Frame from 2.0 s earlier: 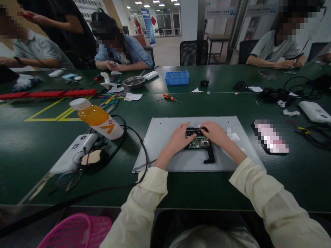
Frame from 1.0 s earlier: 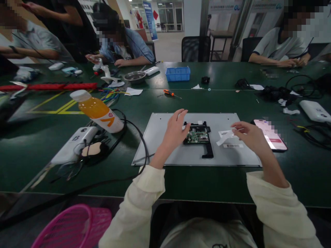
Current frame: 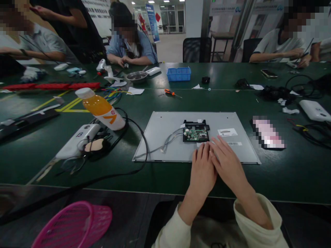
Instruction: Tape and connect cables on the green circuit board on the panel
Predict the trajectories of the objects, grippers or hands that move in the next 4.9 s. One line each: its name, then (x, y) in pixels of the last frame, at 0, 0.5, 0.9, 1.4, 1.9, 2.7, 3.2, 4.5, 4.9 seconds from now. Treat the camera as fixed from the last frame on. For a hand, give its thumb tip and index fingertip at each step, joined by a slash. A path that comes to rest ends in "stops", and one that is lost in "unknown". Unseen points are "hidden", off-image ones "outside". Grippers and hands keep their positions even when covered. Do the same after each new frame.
long white tape strip: (209, 143) (207, 144) (208, 144) (208, 145) (210, 144) (211, 144) (209, 145) (225, 126) hidden
small white tape piece: (200, 121) (200, 121) (200, 121) (200, 121) (200, 121) (200, 121) (200, 121) (197, 120) (209, 113)
left hand: (215, 163)/(214, 147) (213, 163)/(213, 146) (212, 163)/(212, 146) (210, 162)/(211, 146) (212, 163)/(210, 145) (210, 164)/(207, 144) (207, 160)/(202, 143) (183, 121)/(182, 120) (182, 126)/(181, 125)
right hand: (214, 154)/(208, 143) (211, 160)/(209, 146) (211, 160)/(209, 146) (212, 160)/(211, 146) (216, 158)/(214, 145) (223, 153)/(221, 140) (219, 144)/(213, 138) (202, 123)/(198, 123) (210, 115)/(206, 115)

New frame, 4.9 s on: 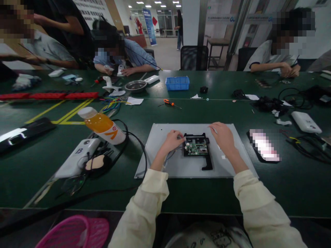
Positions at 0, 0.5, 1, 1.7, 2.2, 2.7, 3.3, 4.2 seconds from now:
small white tape piece: (210, 127) (215, 132) stops
left hand: (184, 139)/(183, 138) (178, 134)/(179, 135) (177, 133)/(178, 133) (182, 134)/(182, 133) (183, 136)/(183, 137) (185, 138)/(184, 140) (185, 139)/(184, 139) (189, 137)/(184, 142)
right hand: (212, 130)/(208, 128) (221, 135)/(216, 131) (220, 135)/(216, 132) (220, 135)/(216, 131) (218, 136)/(214, 132) stops

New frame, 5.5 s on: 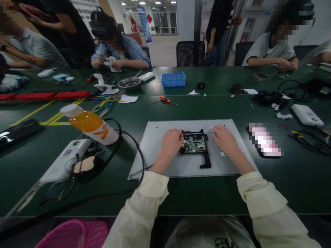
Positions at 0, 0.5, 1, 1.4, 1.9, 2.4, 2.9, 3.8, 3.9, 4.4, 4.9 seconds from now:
long white tape strip: hidden hidden hidden (226, 137) (226, 137) (222, 132) (222, 132) (225, 137) (225, 137) (223, 133) (221, 129)
small white tape piece: (213, 128) (212, 128) (212, 127) (200, 126) (197, 131) (198, 130) (198, 130) (197, 130) (197, 130) (216, 127) (216, 127)
left hand: (180, 135)/(181, 138) (182, 135)/(182, 138) (182, 133)/(181, 139) (179, 133)/(180, 139) (179, 132)/(180, 138) (177, 132)/(178, 134) (177, 133)/(180, 134) (174, 132)/(175, 133) (172, 132)/(173, 133) (170, 132)/(171, 133) (182, 130)/(181, 123)
right hand: (214, 134)/(211, 129) (214, 132)/(212, 131) (215, 130)/(211, 129) (203, 130)/(198, 128) (199, 133)/(195, 131) (220, 130)/(218, 125) (224, 134)/(220, 128) (195, 134)/(194, 128) (195, 134)/(194, 127) (221, 129)/(216, 128) (220, 130)/(218, 124)

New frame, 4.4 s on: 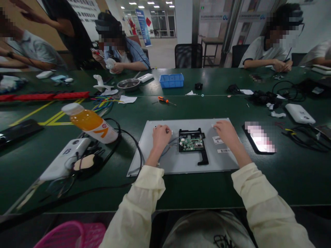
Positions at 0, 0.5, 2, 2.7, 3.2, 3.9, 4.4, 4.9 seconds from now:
small white tape piece: (213, 125) (214, 126) (213, 124) (196, 126) (195, 129) stops
small white tape piece: (171, 132) hidden hidden hidden hidden (171, 130) (171, 132) (178, 133)
left hand: (169, 131)/(170, 132) (180, 128)/(179, 122) (187, 135)/(188, 128) (187, 136)/(188, 129) (187, 136)/(189, 130) (170, 131)/(170, 128) (171, 133)/(172, 132) (176, 134)/(179, 134)
right hand: (217, 127)/(213, 127) (217, 129)/(215, 123) (217, 126)/(213, 126) (198, 128)/(193, 128) (196, 131)/(193, 131) (205, 129)/(201, 126) (208, 133)/(203, 131) (208, 133)/(204, 130)

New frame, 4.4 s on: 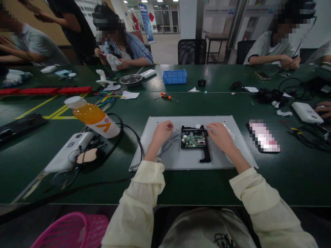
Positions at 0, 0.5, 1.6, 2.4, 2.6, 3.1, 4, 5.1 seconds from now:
long white tape strip: (229, 132) (229, 132) (227, 128) (227, 128) (226, 129) (214, 134) (214, 148) (213, 152)
small white tape piece: (172, 128) (180, 130) (183, 128) (181, 128) (181, 131) stops
left hand: (172, 129)/(174, 129) (178, 130)/(180, 130) (183, 130)/(181, 133) (181, 127)/(181, 132) (179, 127)/(180, 132) (180, 121)/(181, 121) (204, 152)/(210, 154) (203, 152)/(210, 154)
right hand: (210, 130)/(206, 128) (211, 130)/(206, 127) (230, 131)/(230, 125) (231, 133)/(229, 129) (231, 134)/(229, 129) (221, 132)/(217, 130) (213, 148)/(210, 147) (216, 146)/(212, 147)

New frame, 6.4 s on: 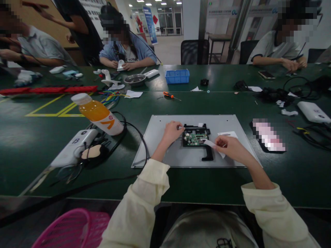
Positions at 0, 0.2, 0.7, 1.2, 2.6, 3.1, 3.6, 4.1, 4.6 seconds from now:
long white tape strip: (212, 145) (224, 134) (223, 137) (222, 135) hidden hidden hidden hidden hidden
small white tape piece: (201, 125) (201, 125) (201, 125) (201, 125) hidden hidden hidden hidden (219, 122)
small white tape piece: (182, 128) (177, 125) (175, 124) hidden hidden (177, 125) (179, 126) (176, 126) hidden
left hand: (184, 128)/(183, 129) (181, 125)/(181, 126) (177, 124)/(176, 120) (195, 130)/(193, 122) (183, 123)/(184, 116) (175, 128)/(180, 123) (177, 129)/(180, 126) stops
right hand: (214, 146)/(216, 146) (225, 137)/(226, 129) (223, 140)/(220, 133) (224, 134)/(224, 126) (216, 128)/(211, 122) (216, 129)/(213, 123) (213, 132)/(212, 124) (213, 130)/(213, 123) (223, 124)/(216, 119)

